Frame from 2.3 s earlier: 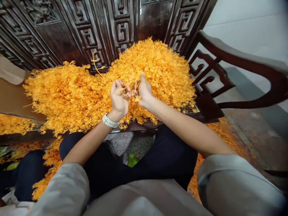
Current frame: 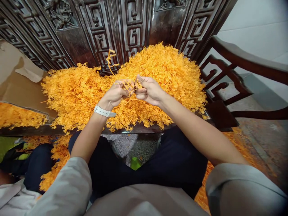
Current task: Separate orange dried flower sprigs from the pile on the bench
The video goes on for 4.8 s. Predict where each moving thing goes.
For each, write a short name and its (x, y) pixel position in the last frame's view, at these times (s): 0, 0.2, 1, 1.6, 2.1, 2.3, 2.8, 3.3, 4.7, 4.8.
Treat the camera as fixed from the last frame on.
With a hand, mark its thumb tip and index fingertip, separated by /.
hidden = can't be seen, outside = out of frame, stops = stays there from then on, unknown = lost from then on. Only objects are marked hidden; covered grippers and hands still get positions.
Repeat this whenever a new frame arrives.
bare branched orange stem: (124, 83) (128, 90) (127, 76) (137, 102) (131, 88) (129, 94) (127, 89) (133, 90) (111, 83) (122, 78)
left hand: (131, 96)/(131, 89) (135, 102)/(134, 96) (139, 92)/(133, 92) (140, 98)/(136, 99) (139, 88)/(136, 94) (138, 93)/(135, 96) (132, 84)/(132, 87) (134, 83)/(134, 84) (111, 79)/(117, 77) (115, 80)/(121, 77)
right hand: (134, 74)/(138, 85) (136, 82)/(144, 90) (177, 49)/(172, 54) (163, 52)/(165, 60) (133, 83)/(141, 87) (133, 85)/(139, 87) (157, 67)/(160, 58) (136, 83)/(137, 93) unknown

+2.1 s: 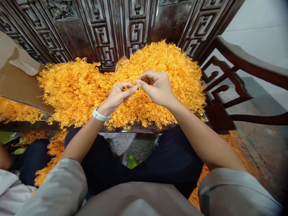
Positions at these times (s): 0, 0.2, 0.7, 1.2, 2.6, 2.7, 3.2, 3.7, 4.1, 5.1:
bare branched orange stem: (130, 86) (127, 92) (125, 88) (131, 89) (109, 80) (121, 76) (108, 81) (107, 76) (144, 79) hidden
left hand: (137, 86)/(134, 93) (137, 92)/(133, 95) (131, 83)/(131, 85) (133, 82)/(133, 82) (110, 76)/(115, 75) (113, 77)/(120, 74) (115, 78)/(114, 80) (101, 67)/(104, 70) (146, 80)/(144, 79) unknown
right hand: (132, 82)/(140, 86) (131, 84)/(138, 85) (157, 66)/(161, 56) (135, 82)/(136, 92) unknown

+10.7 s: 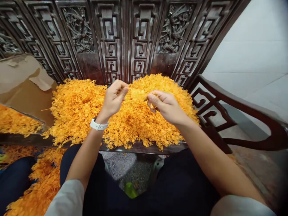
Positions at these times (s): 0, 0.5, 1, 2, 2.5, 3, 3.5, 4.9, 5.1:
orange dried flower sprig: (139, 95) (127, 101) (106, 90) (127, 108) (125, 109) (92, 91) (126, 95) (135, 99) (128, 105)
left hand: (131, 90)/(129, 94) (114, 90)/(116, 91) (108, 85)/(106, 89) (124, 94)/(121, 97) (122, 91)/(118, 96) (92, 82)/(89, 86) (127, 91)/(125, 96) (131, 96)/(129, 104) (123, 98)/(125, 103)
right hand: (147, 96)/(147, 104) (133, 112)/(141, 119) (151, 95)/(155, 82) (129, 111)/(134, 121) (129, 120)/(137, 132) (130, 177)/(139, 170) (133, 109)/(137, 92) (140, 99)/(136, 101) (134, 115)/(135, 122)

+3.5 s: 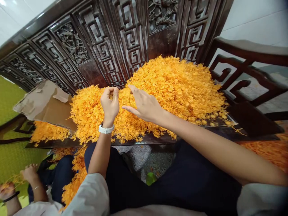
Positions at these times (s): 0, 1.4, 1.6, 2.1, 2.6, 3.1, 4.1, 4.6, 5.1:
orange dried flower sprig: (118, 93) (126, 94) (120, 102) (106, 92) (119, 93) (109, 94) (126, 102) (130, 101) (103, 104)
left hand: (117, 89)/(117, 94) (122, 92)/(123, 100) (117, 96)/(120, 100) (101, 89)/(105, 95) (118, 90)/(121, 96) (106, 93)/(110, 96) (120, 87)/(123, 95) (123, 87)/(125, 96) (94, 92)/(99, 100)
right hand: (125, 105)/(128, 87) (128, 94)/(127, 96) (124, 110)/(128, 116) (144, 90)/(140, 96) (142, 90)/(141, 90) (111, 170)/(124, 170) (137, 91)/(142, 99) (139, 92)/(142, 97) (137, 116)/(131, 121)

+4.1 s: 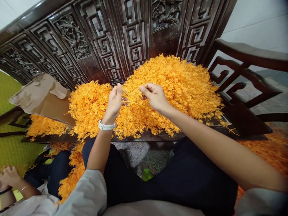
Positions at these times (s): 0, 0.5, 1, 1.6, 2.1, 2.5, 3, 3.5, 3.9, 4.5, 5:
orange dried flower sprig: (127, 98) (130, 98) (103, 100) (126, 95) (126, 99) (113, 88) (136, 100) (145, 106) (142, 107) (138, 106) (128, 104)
left hand: (121, 83)/(124, 90) (124, 83)/(126, 93) (95, 87)/(99, 95) (118, 84)/(124, 93) (131, 93)/(121, 99) (110, 88)/(104, 95) (134, 93)/(124, 104) (155, 106)/(148, 108) (150, 101)/(147, 105) (143, 95)/(141, 104) (134, 90)/(131, 98)
right hand: (138, 88)/(143, 95) (140, 88)/(143, 94) (138, 111)/(132, 115) (153, 77)/(152, 72) (137, 105)/(135, 111) (137, 98)/(132, 90) (141, 86)/(136, 94) (154, 77)/(154, 91) (154, 79)/(151, 94) (143, 82)/(146, 99) (149, 73)/(153, 79)

